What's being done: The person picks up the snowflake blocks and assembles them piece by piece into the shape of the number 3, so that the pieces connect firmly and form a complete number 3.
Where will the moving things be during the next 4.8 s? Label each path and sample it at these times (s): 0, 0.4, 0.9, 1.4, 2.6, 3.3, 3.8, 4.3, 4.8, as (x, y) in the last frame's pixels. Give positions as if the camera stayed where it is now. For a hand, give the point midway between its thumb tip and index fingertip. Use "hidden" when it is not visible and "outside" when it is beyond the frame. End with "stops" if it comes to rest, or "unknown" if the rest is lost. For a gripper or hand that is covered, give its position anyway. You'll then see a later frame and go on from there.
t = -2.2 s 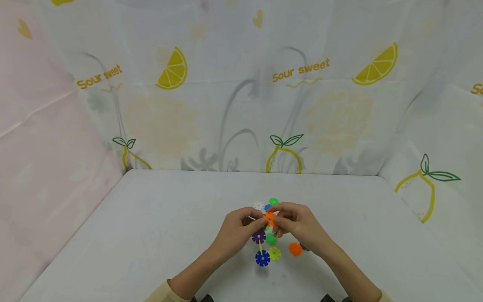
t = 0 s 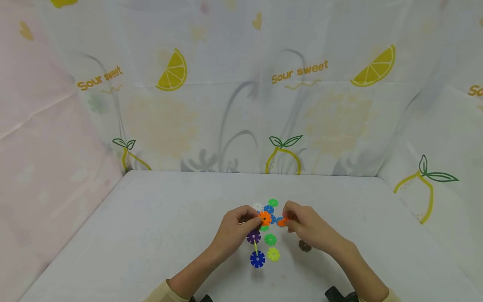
orange snowflake block: (283, 222) (282, 218) (279, 217) (277, 219) (275, 219) (271, 218) stops
brown snowflake block: (305, 246) (305, 246) (305, 246) (305, 246) (305, 246) (305, 246) (301, 245) (302, 242) (297, 233)
right hand: (282, 222) (278, 219) (274, 221) (275, 223) (272, 224) (282, 227) (296, 243) (299, 244) (294, 235)

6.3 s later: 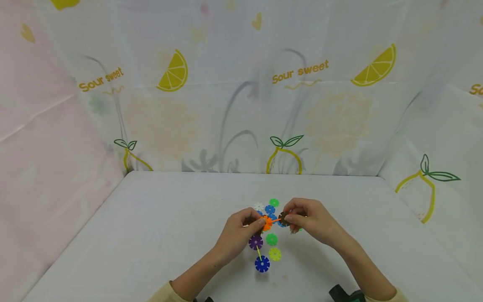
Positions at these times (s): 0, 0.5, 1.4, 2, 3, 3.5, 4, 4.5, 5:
multicolored snowflake block chain: (256, 242) (254, 243) (250, 241) (250, 241) (259, 253) (256, 256) stops
orange snowflake block: (273, 221) (272, 223) (268, 223) (269, 222) (265, 226) (262, 228) stops
brown snowflake block: (285, 219) (283, 220) (280, 221) (279, 221) (272, 218) (268, 220) stops
right hand: (281, 219) (279, 220) (274, 220) (273, 219) (271, 215) (273, 215) (291, 220) (293, 229) (289, 226)

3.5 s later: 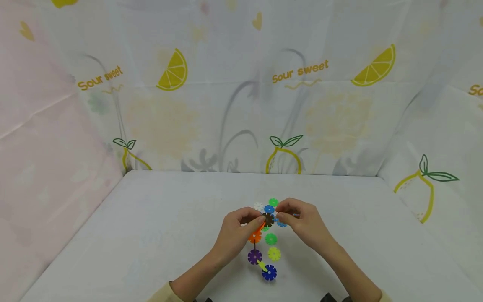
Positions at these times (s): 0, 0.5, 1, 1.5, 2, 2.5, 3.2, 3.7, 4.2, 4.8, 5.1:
green snowflake block: hidden (296, 225) (297, 226) (292, 224) (284, 217) (280, 218) (278, 220) (276, 222) (275, 220) (272, 221) (271, 221)
right hand: (272, 215) (290, 220) (292, 229) (288, 225) (281, 219) (277, 222) (274, 225) (272, 225) (271, 223) stops

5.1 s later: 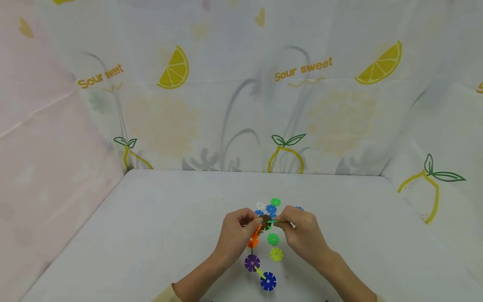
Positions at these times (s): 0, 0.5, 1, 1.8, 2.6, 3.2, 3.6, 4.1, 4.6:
right hand: (271, 224) (272, 221) (278, 221) (281, 232) (281, 231) (281, 219) (281, 214) (280, 217) (278, 220)

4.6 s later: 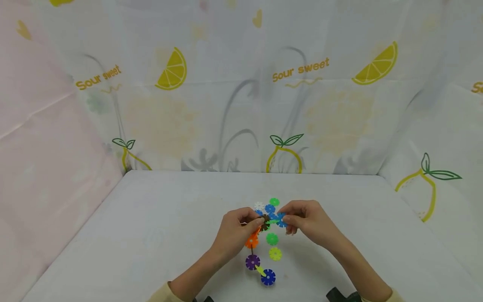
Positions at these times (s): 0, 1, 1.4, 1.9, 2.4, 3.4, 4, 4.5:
multicolored snowflake block chain: (253, 262) (271, 260) (283, 267) (277, 271) (271, 272) (263, 268) stops
orange snowflake block: (257, 232) (263, 233) (266, 243) (262, 247) (257, 245) (250, 240) stops
brown snowflake block: (264, 223) (267, 224) (265, 233) (260, 236) (256, 233) (249, 229) stops
green snowflake block: (272, 221) (272, 217) (270, 224) (266, 228) (264, 225) (256, 222) stops
light blue snowflake block: (281, 220) (280, 211) (275, 216) (272, 219) (271, 217) (263, 215) stops
green snowflake block: hidden hidden hidden hidden hidden (310, 224) (299, 212) (290, 210)
right hand: (276, 219) (279, 209) (274, 213) (270, 217) (286, 210) (304, 225) (293, 215) (285, 215)

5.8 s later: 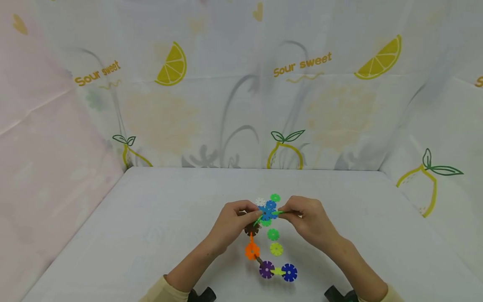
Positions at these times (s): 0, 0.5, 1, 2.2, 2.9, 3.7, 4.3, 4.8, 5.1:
multicolored snowflake block chain: (266, 269) (269, 271) (268, 271) (272, 272) (271, 274) (255, 262) (257, 263) (257, 264) hidden
green snowflake block: (273, 235) (273, 235) (273, 235) (273, 235) (273, 235) (273, 235) (272, 238) (272, 243) (273, 246)
yellow snowflake block: (276, 249) (276, 249) (276, 249) (276, 249) (276, 249) (276, 249) (276, 249) (278, 255) (282, 258)
right hand: (275, 217) (273, 217) (273, 218) (273, 217) (273, 219) (271, 223) (266, 238) (268, 243) (268, 245)

